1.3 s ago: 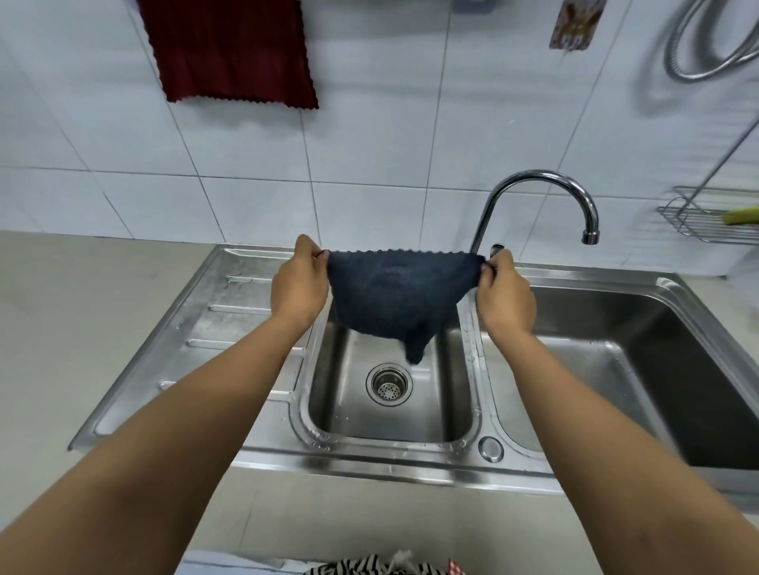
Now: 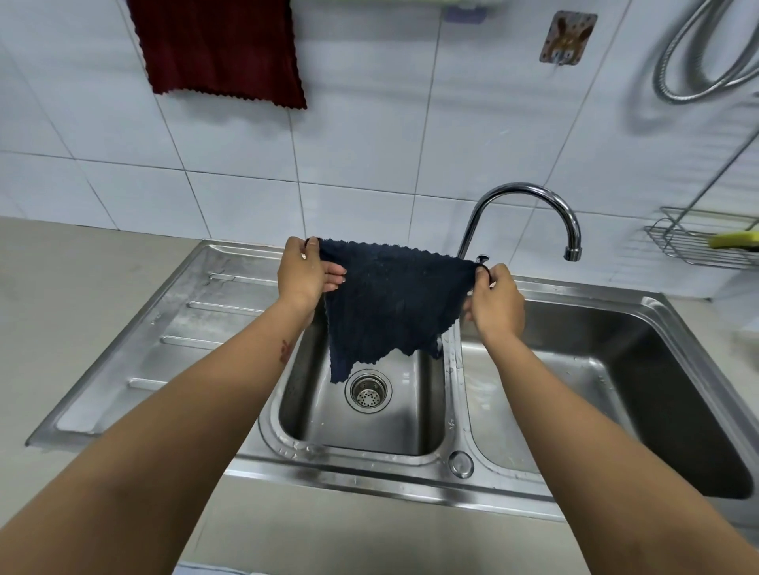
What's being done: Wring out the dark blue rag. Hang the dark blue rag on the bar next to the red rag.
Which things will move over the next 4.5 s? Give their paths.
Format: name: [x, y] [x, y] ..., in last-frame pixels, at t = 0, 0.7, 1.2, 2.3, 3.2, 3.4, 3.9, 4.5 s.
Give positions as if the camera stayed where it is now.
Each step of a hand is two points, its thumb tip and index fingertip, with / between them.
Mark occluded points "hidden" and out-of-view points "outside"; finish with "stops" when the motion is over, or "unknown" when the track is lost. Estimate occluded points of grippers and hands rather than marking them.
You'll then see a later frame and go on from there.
dark blue rag: [397, 300] [331, 233] [317, 154] [357, 42] [360, 46] [358, 45] stops
left hand: [310, 240]/[317, 252] [251, 167]/[256, 176] [245, 66]/[249, 74] outside outside outside outside [298, 6]/outside
right hand: [486, 269]/[481, 287] [423, 201]/[415, 213] [407, 90]/[392, 95] outside outside outside outside outside

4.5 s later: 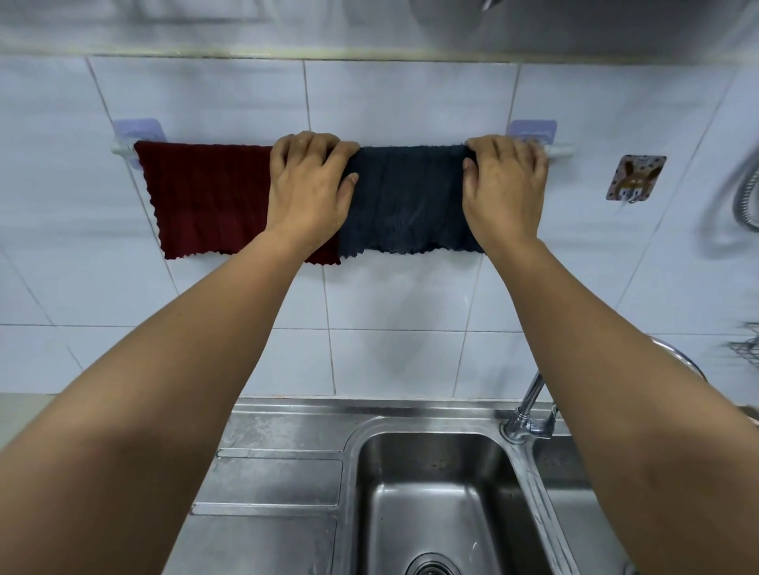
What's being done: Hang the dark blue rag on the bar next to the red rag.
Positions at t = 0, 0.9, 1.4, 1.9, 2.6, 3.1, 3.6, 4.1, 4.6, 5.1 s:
left hand: [350, 171]/[347, 144] [364, 221]/[357, 244] [366, 239]/[357, 235] [342, 244]/[338, 235] [319, 245]/[321, 241] [317, 243]/[320, 248] [305, 244]/[310, 254] [307, 250]/[310, 256] [311, 254]/[313, 256] [306, 262]/[310, 267]
right hand: [477, 156]/[478, 141] [474, 215]/[484, 235] [486, 226]/[513, 232] [492, 228]/[512, 237] [509, 243]/[504, 249] [506, 244]/[507, 253] [513, 244]/[511, 257] [510, 248]/[504, 256] [509, 250]/[503, 256] [515, 258]/[512, 264]

